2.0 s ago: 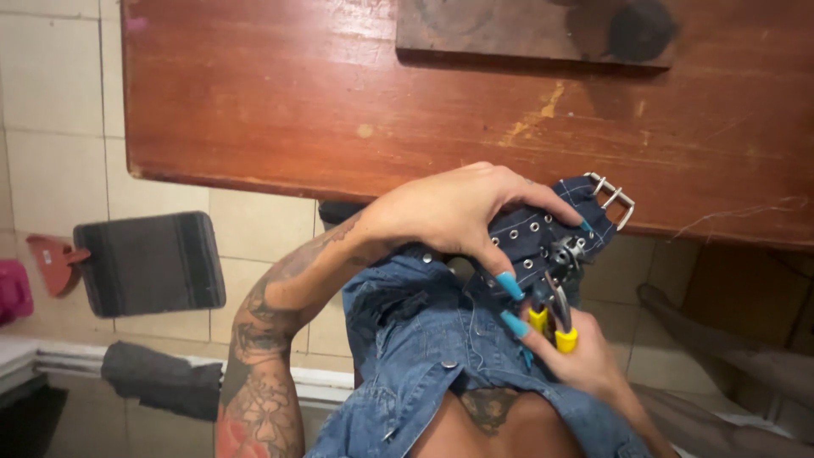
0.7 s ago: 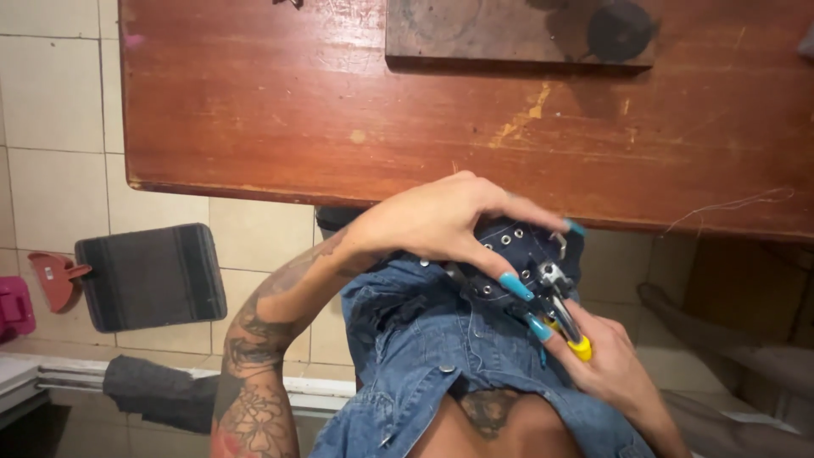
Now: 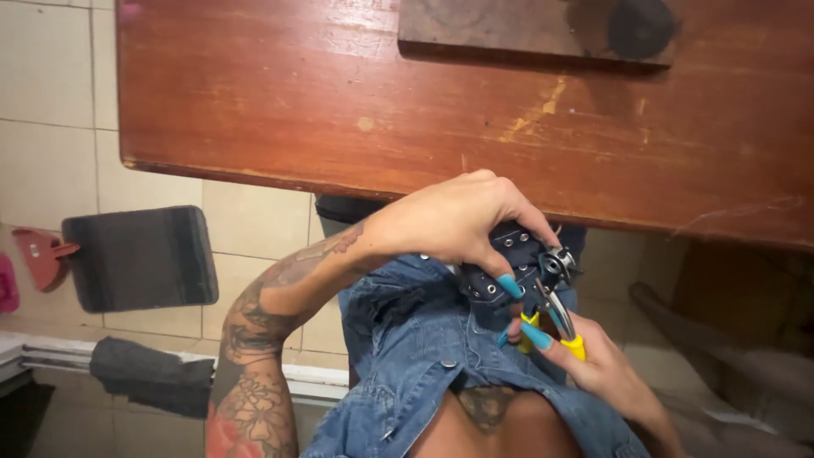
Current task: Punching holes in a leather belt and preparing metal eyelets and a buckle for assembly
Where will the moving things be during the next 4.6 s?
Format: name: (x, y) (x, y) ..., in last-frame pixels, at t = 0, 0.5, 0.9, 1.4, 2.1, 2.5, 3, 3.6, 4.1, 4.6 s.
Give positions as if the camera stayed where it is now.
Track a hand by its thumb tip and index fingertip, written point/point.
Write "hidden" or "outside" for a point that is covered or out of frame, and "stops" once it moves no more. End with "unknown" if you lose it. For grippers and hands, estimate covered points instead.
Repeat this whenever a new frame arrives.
dark denim belt with eyelets and buckle: (511, 261) (511, 256) (512, 253) (519, 258) (588, 136) (640, 116) (693, 136) (367, 99) (436, 88) (454, 74)
yellow-handled hole punch pliers: (551, 303) (553, 300) (552, 297) (549, 299) (785, 111) outside outside outside outside outside
left hand: (508, 283)/(557, 245) (514, 284)/(562, 238) (515, 286)/(559, 236) (520, 288)/(571, 249) (590, 194)/(694, 30) (691, 123)/(801, 2) (580, 249)/(595, 234) (30, 8)/(20, 10) (107, 10)/outside (388, 151)/(379, 83)
right hand: (535, 338)/(513, 331) (536, 335)/(520, 338) (533, 330)/(515, 330) (510, 327)/(522, 331) (726, 161)/outside (759, 233)/outside outside (714, 172)/(682, 102) (691, 159)/(746, 60) (806, 60)/outside

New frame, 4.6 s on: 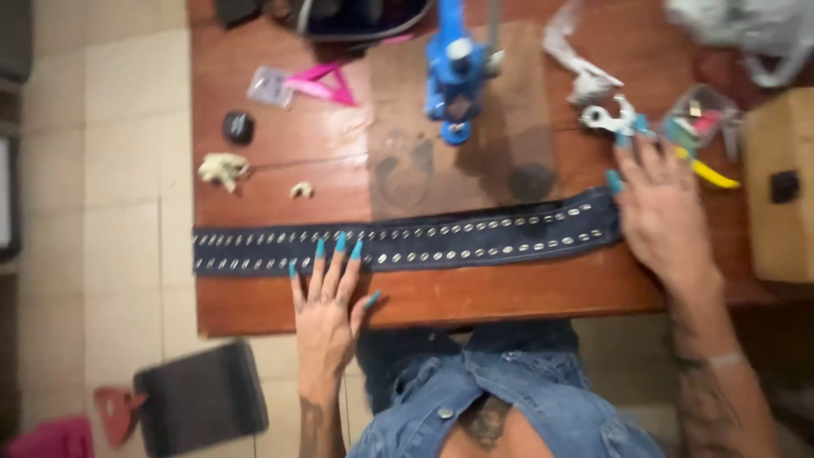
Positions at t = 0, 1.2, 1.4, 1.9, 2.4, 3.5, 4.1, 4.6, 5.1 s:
yellow-handled hole punch pliers: (642, 134) (604, 25) stops
clear bag of metal eyelets: hidden hidden hidden hidden (646, 141) (607, 250) (545, 307) (548, 305) (523, 301)
small twisted bag of silver rivets: (591, 83) outside stops
small clear box of colorful bits: (696, 117) (680, 54) stops
left hand: (372, 297)/(357, 258) (472, 289)/(468, 251) (474, 282)/(468, 244) (459, 284)/(452, 246) (477, 282)/(481, 256) (628, 213)/(598, 211) (541, 297)/(534, 285) (549, 305)/(541, 291) (524, 304)/(530, 284)
right hand: (622, 191)/(618, 146) outside (804, 41)/outside outside (703, 192)/(713, 165) (650, 174)/(646, 193) (558, 289)/(552, 269) (581, 304)/(561, 262) (548, 298)/(540, 268)

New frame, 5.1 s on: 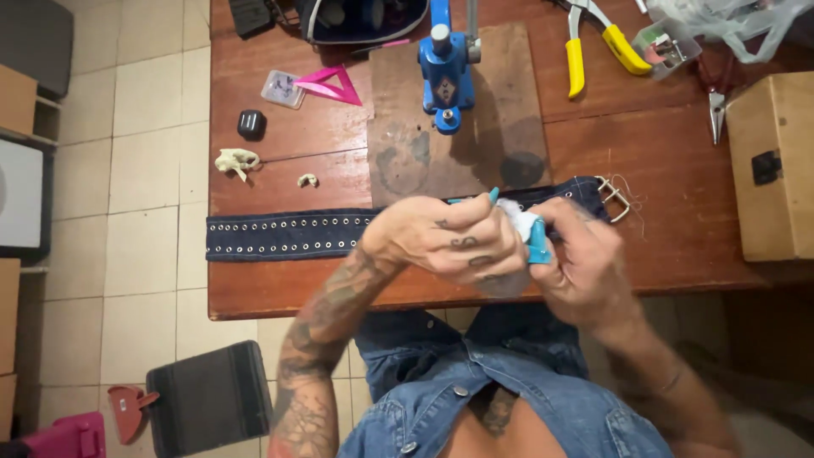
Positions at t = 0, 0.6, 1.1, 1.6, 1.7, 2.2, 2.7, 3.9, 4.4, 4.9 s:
clear bag of metal eyelets: (511, 261) (519, 308) (532, 258) (541, 313) (527, 293) (634, 173) (657, 117) (635, 106) (609, 94) (613, 102)
left hand: (506, 248)/(514, 238) (533, 280)/(528, 268) (520, 233)/(525, 221) (466, 236)/(463, 232) (433, 221)/(434, 209) (629, 138)/(594, 151) (698, 51)/(675, 83) (649, 53)/(632, 69) (596, 26)/(598, 38) (611, 56)/(590, 67)
right hand: (529, 246)/(524, 225) (543, 284)/(539, 255) (560, 226)/(556, 227) (556, 249)/(537, 245) (565, 232)/(540, 233) (688, 136)/(672, 135) (723, 116)/(735, 102) (764, 3)/(778, 19) (658, 76)/(689, 45) (665, 88)/(673, 77)

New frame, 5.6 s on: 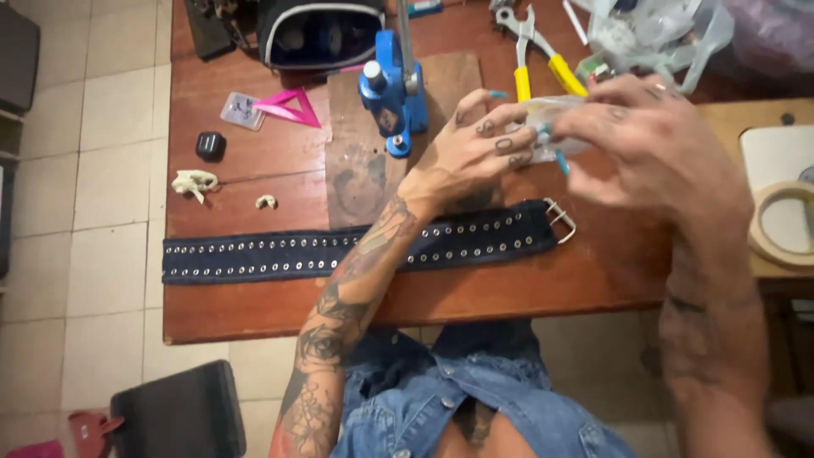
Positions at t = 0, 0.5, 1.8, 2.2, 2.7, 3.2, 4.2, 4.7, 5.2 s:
clear bag of metal eyelets: (547, 130) (531, 131) (526, 71) (539, 47) (519, 33) stops
white plastic bag of buckles and hardware: (655, 32) (655, 32) (655, 32) (655, 32) outside outside stops
left hand: (511, 147)/(531, 152) (507, 143)/(532, 129) (496, 104)/(515, 92) (530, 115)/(543, 62) (597, 37)/(619, 33) (595, 45)/(624, 37) (570, 48)/(606, 25) (595, 12)/(607, 10) outside
right hand: (571, 158)/(559, 136) (544, 127)/(554, 121) (558, 80)/(536, 79) (630, 22)/outside (718, 10)/(722, 13) (683, 21)/(668, 10) outside (685, 23)/(675, 28) (696, 14)/(680, 1)

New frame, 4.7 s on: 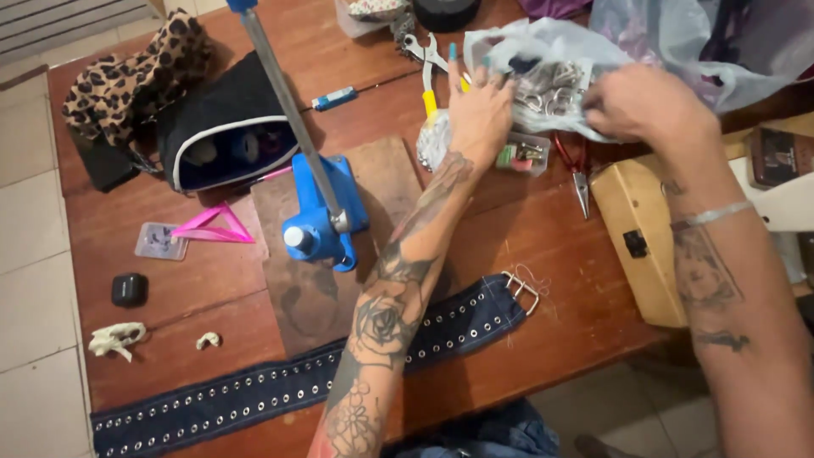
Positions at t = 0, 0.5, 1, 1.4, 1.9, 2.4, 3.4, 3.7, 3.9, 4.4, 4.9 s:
white plastic bag of buckles and hardware: (547, 76) (552, 70) (547, 70) (541, 65) (552, 71) (556, 67) (550, 65) (559, 63) (549, 63) (540, 89) (537, 94)
left hand: (504, 99)/(513, 92) (517, 72)/(528, 58) (505, 74)/(516, 72) (495, 78)/(505, 72) (493, 83)/(513, 62) (524, 79)/(538, 69) (537, 91)/(519, 105) (507, 84)/(524, 80) (524, 105)/(538, 95) (486, 127)/(496, 143) (494, 127)/(499, 142)
right hand: (588, 112)/(580, 111) (595, 99)/(577, 84) (568, 54)/(545, 42) (556, 49)/(544, 39) (578, 63)/(568, 44) (604, 130)/(593, 106) (590, 58)/(584, 52) (607, 51)/(598, 32) (571, 104)/(557, 89) (565, 123)/(569, 114) (563, 96)/(552, 84)

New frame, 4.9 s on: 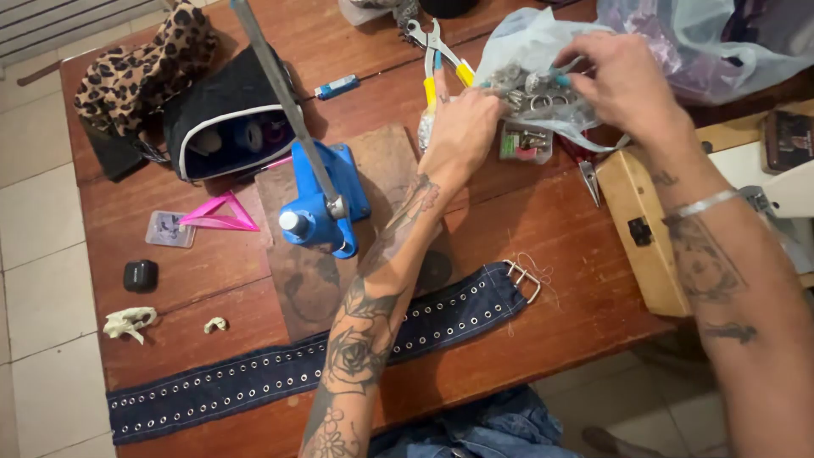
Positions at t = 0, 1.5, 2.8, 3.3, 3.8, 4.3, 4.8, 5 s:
small knotted bag of metal eyelets: hidden (540, 242) (551, 239) (578, 234) (576, 214) (514, 222) (476, 285) (427, 321)
white plastic bag of buckles and hardware: (541, 76) (560, 92) stops
left hand: (497, 112)/(502, 127) (515, 227)/(544, 213) (526, 206)/(540, 186) (590, 228)/(583, 181) (574, 212)/(571, 189) (499, 211)/(489, 191) (406, 306)/(417, 280) (389, 341)/(388, 315)
right hand: (568, 78)/(557, 66) (562, 264)/(550, 226) (580, 243)/(563, 214) (553, 259)/(570, 210) (530, 266)/(556, 201) (521, 271)/(527, 238) (481, 288)/(467, 269) (442, 315)/(424, 295)

